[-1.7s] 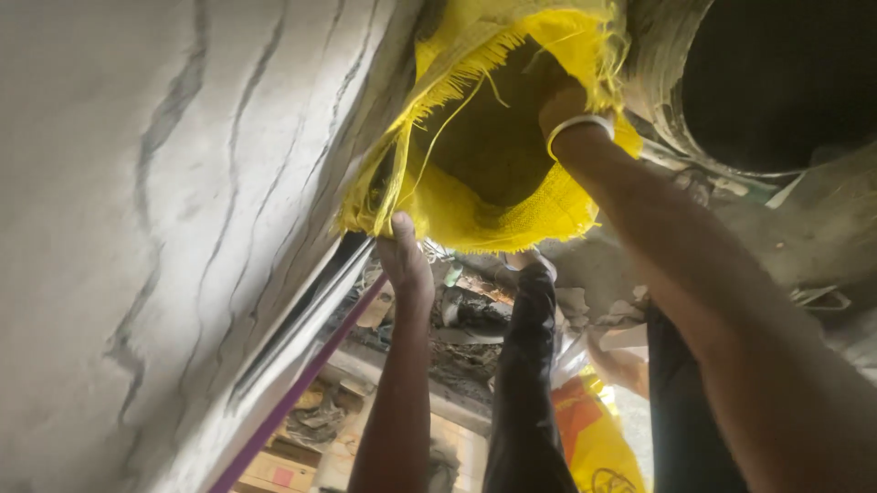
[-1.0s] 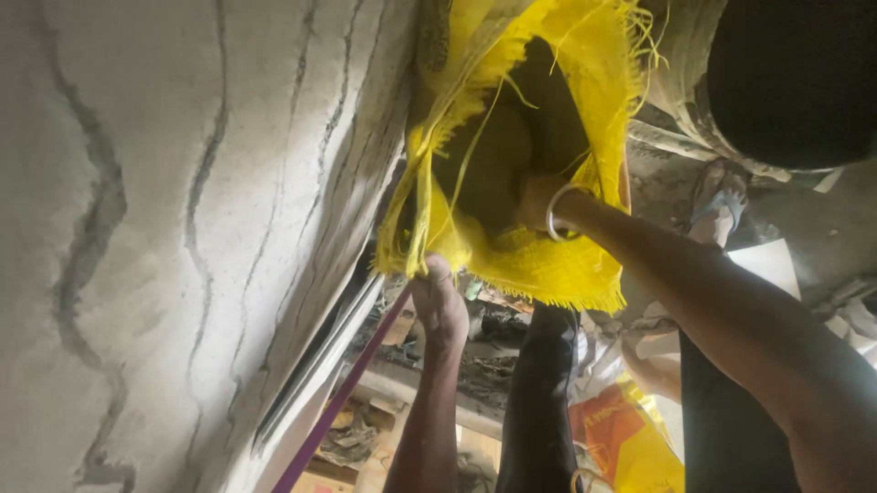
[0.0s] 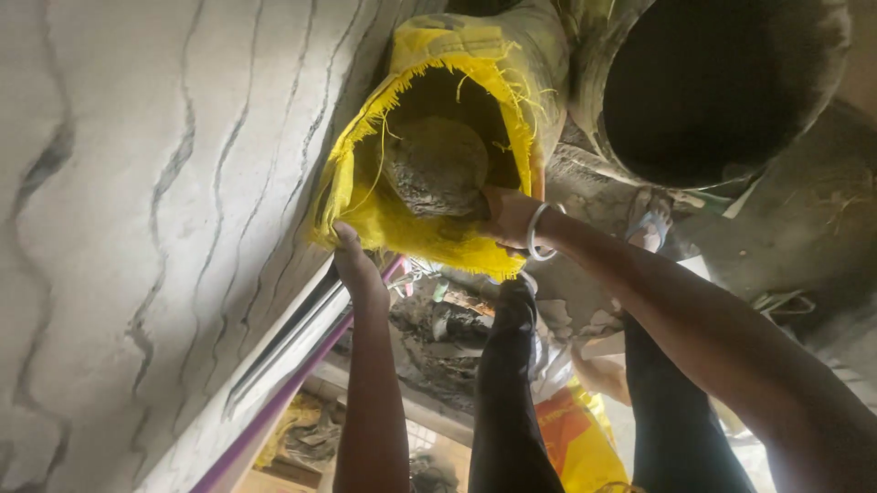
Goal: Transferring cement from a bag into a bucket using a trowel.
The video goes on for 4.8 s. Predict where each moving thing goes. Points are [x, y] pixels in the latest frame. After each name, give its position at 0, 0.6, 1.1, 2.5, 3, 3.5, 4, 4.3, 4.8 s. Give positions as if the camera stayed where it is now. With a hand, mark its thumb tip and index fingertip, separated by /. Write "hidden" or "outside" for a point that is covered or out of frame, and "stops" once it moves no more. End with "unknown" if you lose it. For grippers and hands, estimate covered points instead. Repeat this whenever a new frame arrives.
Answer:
metal trowel: [441, 170] [464, 187] [558, 204] [745, 77] [753, 124] [437, 182] hidden hidden hidden
yellow woven cement bag: [441, 144] [446, 150] [450, 145] [447, 154] [433, 169] [432, 158] [438, 160] [435, 160] [444, 166]
left hand: [335, 227]/[350, 229] [343, 229]/[367, 225] [352, 230]/[377, 222] [353, 236]/[375, 243] [343, 245]/[363, 253] [343, 243]/[321, 241] [352, 245]/[348, 252] [354, 240]/[369, 248] [351, 243]/[370, 245]
right hand: [471, 230]/[480, 204] [517, 249]/[519, 231] [634, 278]/[619, 248] [783, 140]/[801, 142] [725, 223]/[742, 241] [460, 239]/[469, 247] [479, 159]/[497, 140] [501, 170]/[515, 157] [458, 202]/[473, 206]

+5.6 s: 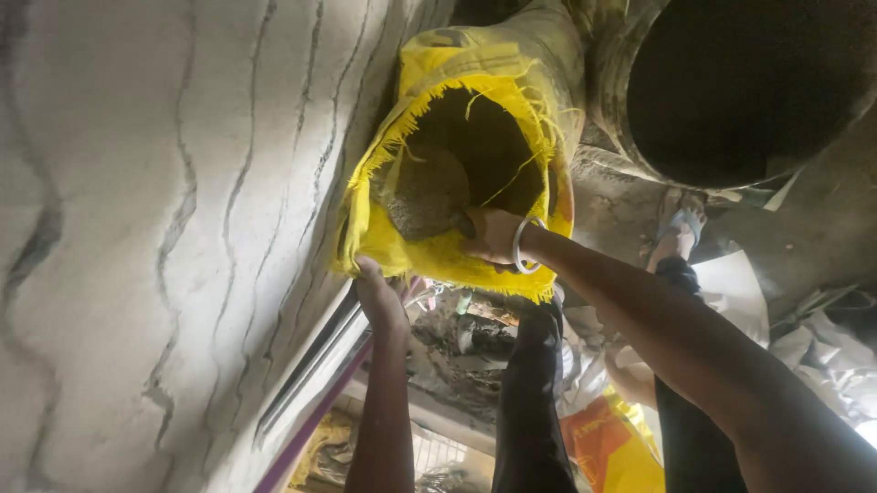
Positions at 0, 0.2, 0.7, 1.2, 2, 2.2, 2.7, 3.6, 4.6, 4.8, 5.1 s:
metal trowel: [428, 194] [452, 195] [521, 220] [735, 146] [770, 71] [768, 65] [790, 64] [834, 52] [792, 70] [790, 57] [732, 10]
yellow woven cement bag: [466, 157] [464, 147] [482, 154] [510, 154] [492, 165] stops
left hand: [362, 259]/[381, 259] [354, 258]/[376, 257] [363, 259]/[383, 246] [401, 276]/[413, 267] [645, 346]/[640, 335] [671, 345]/[673, 335] [651, 341]/[660, 336] [797, 357]/[791, 350] [610, 155]/[592, 156] [602, 138]/[595, 142] [608, 133]/[609, 129]
right hand: [463, 246]/[467, 222] [491, 252]/[493, 230] [595, 290]/[584, 269] [814, 251]/[792, 222] [777, 123]/[793, 138] [784, 131]/[788, 132] [814, 137]/[821, 130] outside [876, 110]/[871, 91] outside [808, 32]/[789, 10]

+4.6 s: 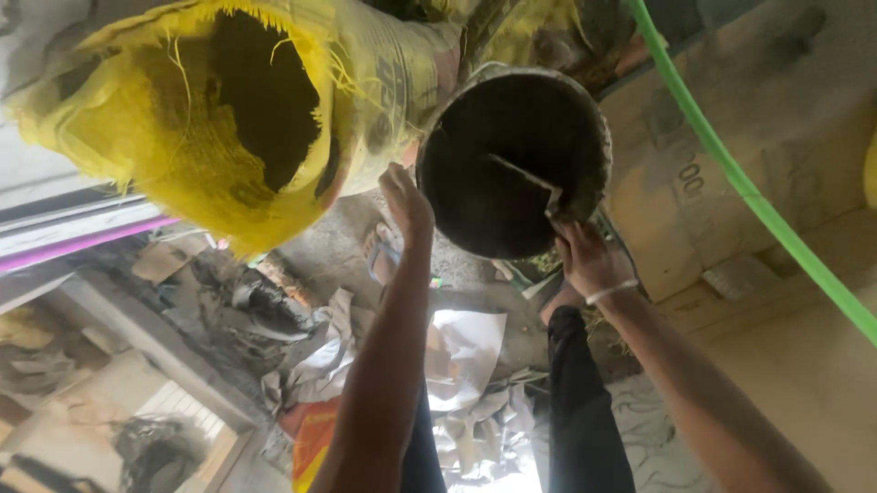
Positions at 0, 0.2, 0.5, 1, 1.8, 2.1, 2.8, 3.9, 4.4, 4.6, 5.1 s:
metal trowel: [534, 181] [530, 168] [502, 103] hidden hidden [509, 188] hidden hidden [515, 148] [513, 110] hidden
left hand: [401, 172]/[395, 166] [400, 152]/[401, 155] [398, 149]/[409, 149] [386, 150]/[400, 146] stops
right hand: [560, 238]/[563, 224] [560, 233]/[563, 213] [534, 152]/[527, 127] [500, 152]/[502, 151] [524, 207]/[530, 210] [497, 206]/[497, 208] [506, 145]/[495, 129] [519, 203]/[522, 208] [550, 193]/[537, 174] [536, 168]/[520, 144] [507, 160]/[509, 159]

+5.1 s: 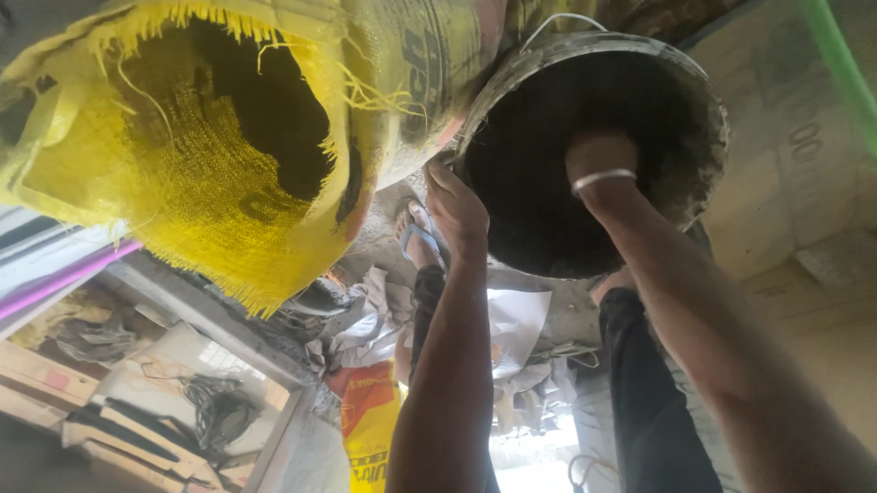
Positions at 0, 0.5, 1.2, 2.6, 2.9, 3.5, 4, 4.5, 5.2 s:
right hand: [577, 148]/[579, 146] [590, 163]/[598, 162] [555, 210]/[559, 224] [552, 165]/[553, 163] [552, 198]/[551, 196] [629, 252]/[608, 196] [600, 171]/[602, 103] [548, 146]/[556, 142] [543, 217]/[548, 219]

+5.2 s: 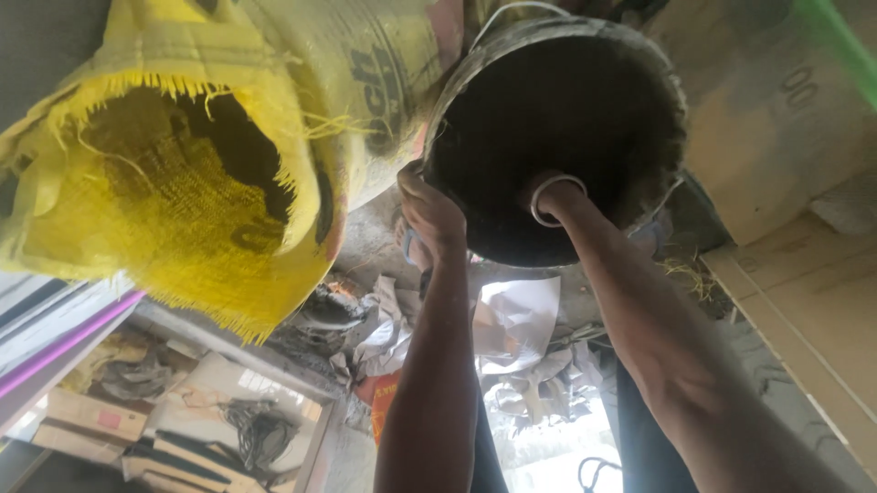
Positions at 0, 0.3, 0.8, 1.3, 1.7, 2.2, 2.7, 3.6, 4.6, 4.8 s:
metal trowel: hidden hidden hidden [579, 150] [614, 163] [607, 128] [544, 153] [518, 156] hidden hidden
right hand: [541, 202]/[547, 203] [516, 184]/[517, 192] [569, 206]/[576, 175] [584, 230]/[602, 182] [626, 259]/[628, 214] [596, 211]/[607, 166] [559, 194]/[566, 165] [589, 217]/[551, 165] [518, 165]/[521, 157] [529, 166]/[534, 161]

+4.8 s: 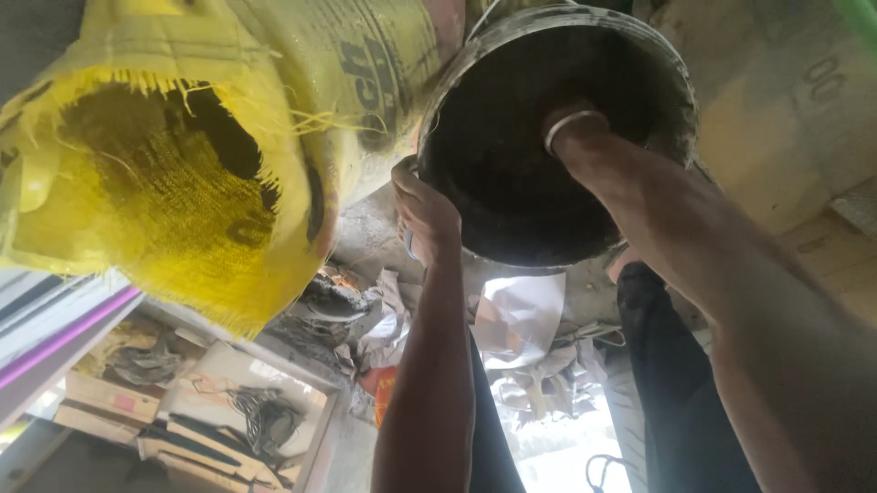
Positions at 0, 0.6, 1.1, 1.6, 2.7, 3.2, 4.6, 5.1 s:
metal trowel: hidden hidden [570, 198] [609, 164] [625, 236] [651, 139] [416, 219] [468, 233]
yellow woven cement bag: [212, 153] [212, 153] [212, 153] [212, 153] [212, 153] [212, 153] [200, 161] [172, 179]
left hand: [391, 164]/[410, 155] [398, 172]/[420, 156] [407, 247]/[406, 212] [376, 369]/[377, 357] [386, 403]/[390, 385] [287, 403]/[268, 388] [263, 229]/[272, 221] [272, 274]/[284, 269]
right hand: [537, 159]/[542, 154] [547, 171]/[556, 178] [580, 240]/[567, 236] [616, 193]/[610, 177] [630, 318]/[663, 277] [661, 277]/[691, 261] [439, 336]/[438, 322] [491, 372]/[500, 360]

